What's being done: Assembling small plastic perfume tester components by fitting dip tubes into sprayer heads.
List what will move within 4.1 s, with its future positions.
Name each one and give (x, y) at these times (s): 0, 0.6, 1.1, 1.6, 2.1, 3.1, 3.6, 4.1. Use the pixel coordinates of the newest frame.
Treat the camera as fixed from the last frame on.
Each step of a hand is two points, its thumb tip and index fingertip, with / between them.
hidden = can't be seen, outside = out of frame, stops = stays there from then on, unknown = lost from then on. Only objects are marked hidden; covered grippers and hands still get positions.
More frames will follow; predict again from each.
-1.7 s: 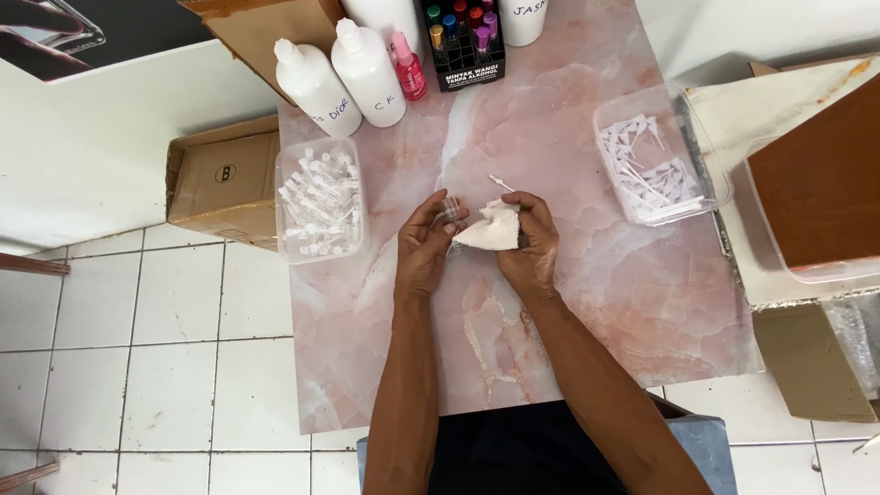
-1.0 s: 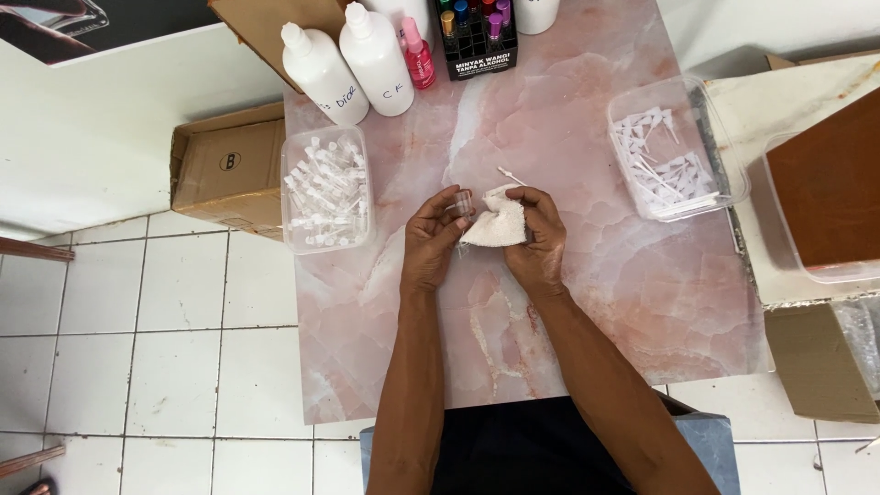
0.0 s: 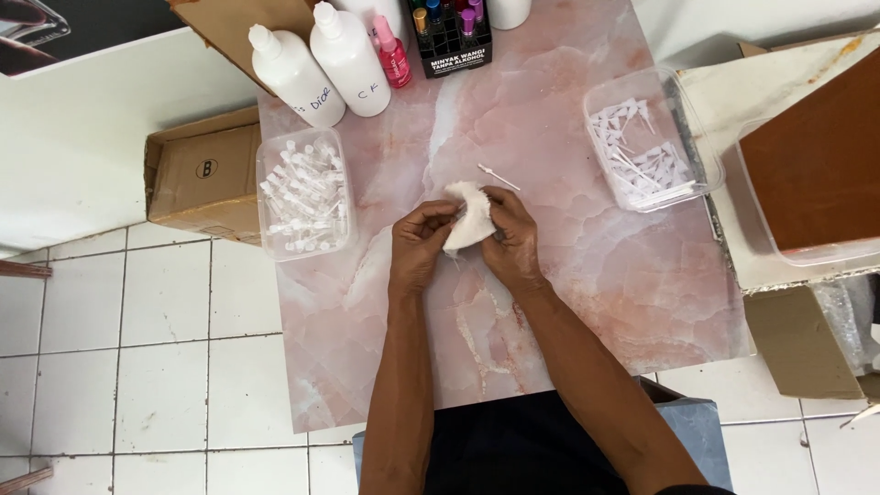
white wiping cloth: (470, 217) (467, 224) (479, 234) (500, 206) (424, 228) (473, 200) (453, 218) (462, 234)
left hand: (460, 223)/(453, 207) (451, 218)/(449, 206) (417, 209)/(417, 197) (424, 209)/(423, 195) (438, 218)/(434, 210) (441, 213)/(436, 190) (452, 217)/(446, 198) (461, 228)/(450, 208)
right hand: (468, 212)/(466, 197) (469, 217)/(469, 210) (477, 222)/(507, 188) (503, 176)/(515, 177) (440, 218)/(434, 198) (496, 198)/(484, 203) (456, 211)/(459, 208) (472, 207)/(468, 204)

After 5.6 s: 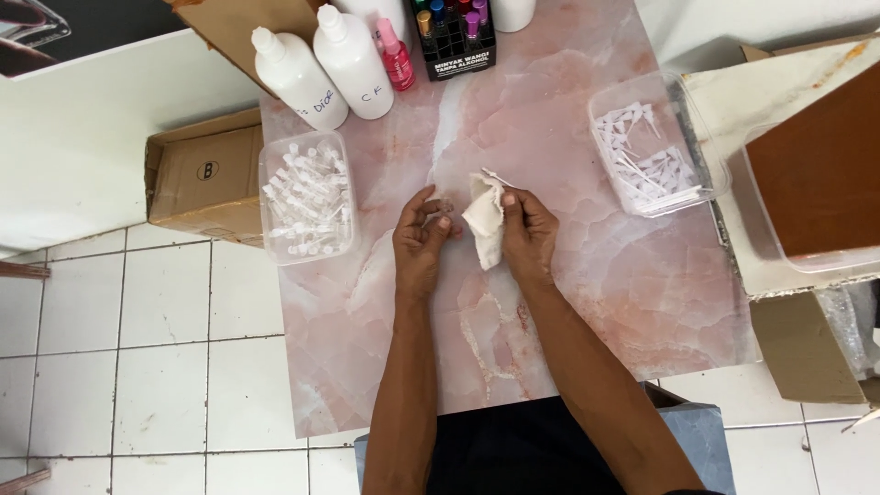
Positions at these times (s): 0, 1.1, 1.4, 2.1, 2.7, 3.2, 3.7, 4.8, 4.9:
white wiping cloth: (485, 219) (459, 231) (463, 240) (475, 226) (460, 263) (458, 263) (479, 261) stops
white plastic dip stick: (499, 179) (499, 179) (499, 179) (499, 179) (499, 179) (499, 179) (499, 179) (491, 195) (487, 199)
left hand: (447, 217)/(434, 189) (440, 220)/(457, 237) (443, 214)/(462, 236) (442, 213)/(456, 221) (421, 215)/(420, 201) (418, 217)/(421, 199) (441, 218)/(424, 193) (445, 214)/(447, 195) (440, 216)/(445, 197)
right hand: (514, 197)/(496, 193) (455, 236)/(455, 208) (466, 228)/(457, 208) (475, 213)/(471, 205) (440, 250)/(453, 261) (442, 242)/(446, 247) (477, 214)/(469, 212) (513, 197)/(504, 197) (512, 197)/(501, 198)

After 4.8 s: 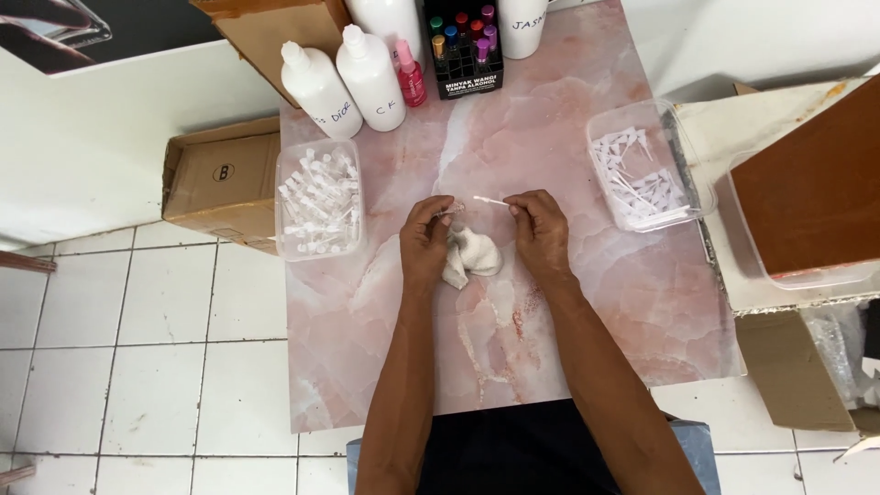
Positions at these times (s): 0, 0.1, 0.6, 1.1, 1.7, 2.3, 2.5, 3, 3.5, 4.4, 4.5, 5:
small clear tester vial: (450, 210) (450, 211) (448, 220) (460, 223) (453, 216) (455, 223) (459, 229) (472, 226) (479, 227) (466, 229) (462, 228) (454, 225)
white plastic dip stick: (492, 201) (489, 205) (473, 216) (472, 220) (471, 216) (479, 214) (475, 224) (481, 222) (489, 222) (480, 225) (476, 225) (467, 223)
left hand: (449, 217)/(452, 199) (444, 219)/(450, 201) (452, 223)/(459, 206) (470, 227)/(461, 207) (458, 217)/(453, 205) (475, 227)/(463, 212) (478, 233)/(470, 219) (479, 229)/(474, 215) (481, 231)/(488, 215) (473, 229)/(469, 216) (468, 228)/(465, 215) (471, 229)/(459, 211)
right hand: (513, 204)/(504, 204) (512, 204)/(502, 204) (498, 211)/(490, 212) (489, 216)/(485, 218) (488, 217)/(483, 218) (503, 211)/(494, 209) (493, 219)/(493, 210) (493, 219)/(487, 217) (496, 213)/(494, 211) (496, 216)/(492, 220) (490, 222)/(488, 223) (483, 225)/(478, 225)

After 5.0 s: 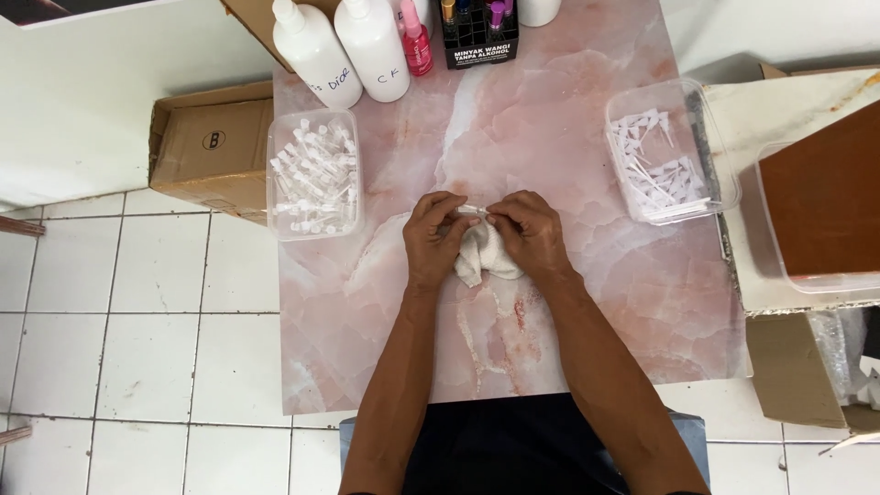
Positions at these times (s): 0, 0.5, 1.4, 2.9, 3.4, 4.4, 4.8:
white plastic dip stick: (473, 209) (471, 211) (470, 209) (473, 211) (476, 215) (494, 197) (484, 208)
left hand: (477, 215)/(466, 196) (472, 216)/(465, 201) (472, 216)/(458, 197) (454, 205)/(449, 196) (467, 214)/(459, 197) (475, 217)/(469, 200) (468, 215)/(468, 192)
right hand: (490, 212)/(485, 212) (497, 206)/(485, 213) (500, 205)/(488, 209) (493, 212)/(486, 215) (494, 212)/(487, 217) (515, 195)/(512, 200) (507, 201)/(504, 206)

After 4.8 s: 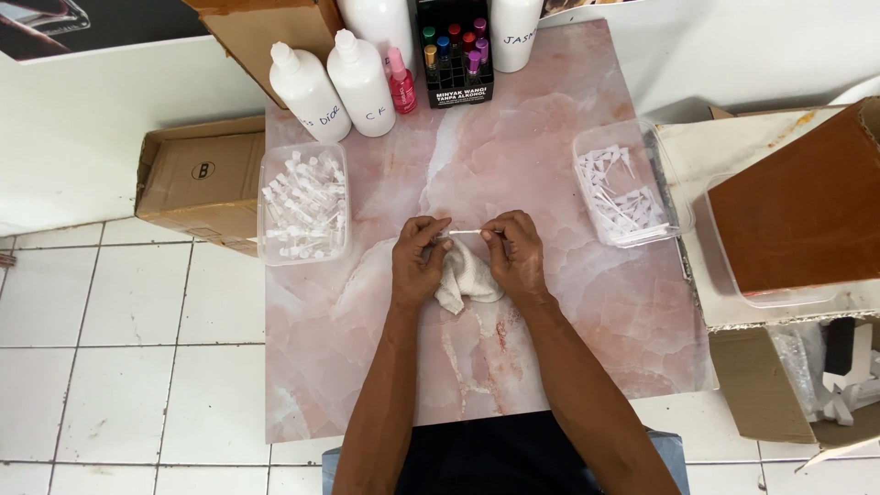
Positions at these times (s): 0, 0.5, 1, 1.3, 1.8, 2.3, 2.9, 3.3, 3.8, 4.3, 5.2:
small clear tester vial: (441, 235) (432, 236) (437, 237) (437, 235) (431, 234) (436, 238) (442, 242) (437, 238) (436, 235) (446, 243) (411, 226)
white wiping cloth: (465, 278) (465, 278) (465, 278) (465, 278) (465, 278) (465, 278) (465, 278) (465, 278) (465, 278) (465, 278) (441, 272)
white plastic dip stick: (465, 232) (460, 235) (453, 240) (456, 233) (459, 234) (459, 237) (457, 240) (463, 235) (459, 234) (461, 241) (494, 221)
left hand: (450, 240)/(449, 218) (445, 236)/(444, 219) (448, 242)/(440, 224) (448, 242)/(440, 225) (441, 237)/(435, 221) (439, 227)/(447, 234) (450, 245)/(445, 226) (442, 234)/(446, 231) (447, 240)/(441, 230) (455, 248)/(451, 231) (423, 230)/(414, 209)
right hand: (486, 226)/(483, 231) (482, 230)/(478, 233) (466, 240)/(460, 243) (477, 233)/(466, 235) (477, 236)/(469, 238) (472, 234)/(469, 234) (467, 239)/(468, 236) (476, 232)/(478, 230) (471, 237)/(469, 238) (470, 237)/(472, 231) (431, 283)/(432, 277)

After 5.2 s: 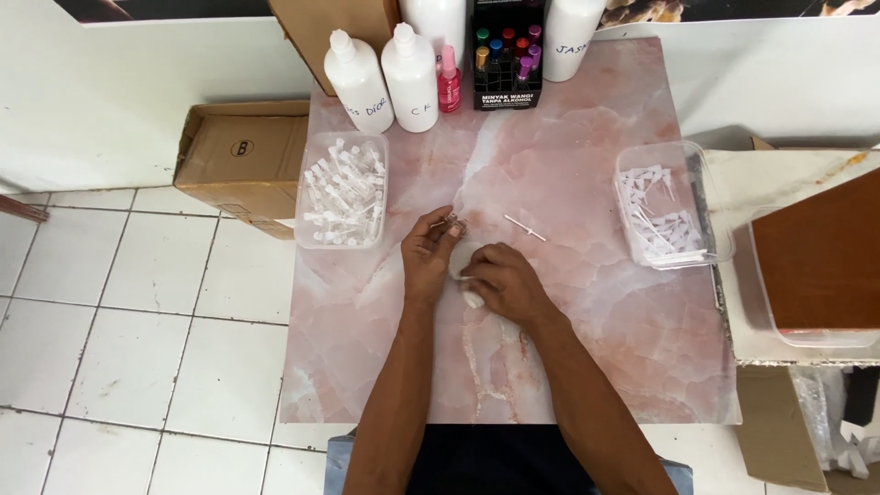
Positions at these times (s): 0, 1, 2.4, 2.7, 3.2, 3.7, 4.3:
small clear tester vial: (445, 223) hidden hidden hidden hidden (472, 243) (490, 242)
white wiping cloth: (467, 272) (487, 254) (497, 248) (497, 247) (490, 256) (500, 239) (510, 240)
left hand: (457, 228)/(451, 206) (487, 241)/(480, 227) (487, 247)/(497, 220) (485, 247)/(481, 228) (481, 246)/(481, 226) (491, 246)/(479, 217) (494, 250)/(492, 233)
right hand: (460, 282)/(461, 276) (479, 248)/(479, 221) (499, 238)/(493, 215) (502, 238)/(492, 215) (487, 240)/(483, 231) (489, 243)/(496, 233) (528, 230)/(507, 227)

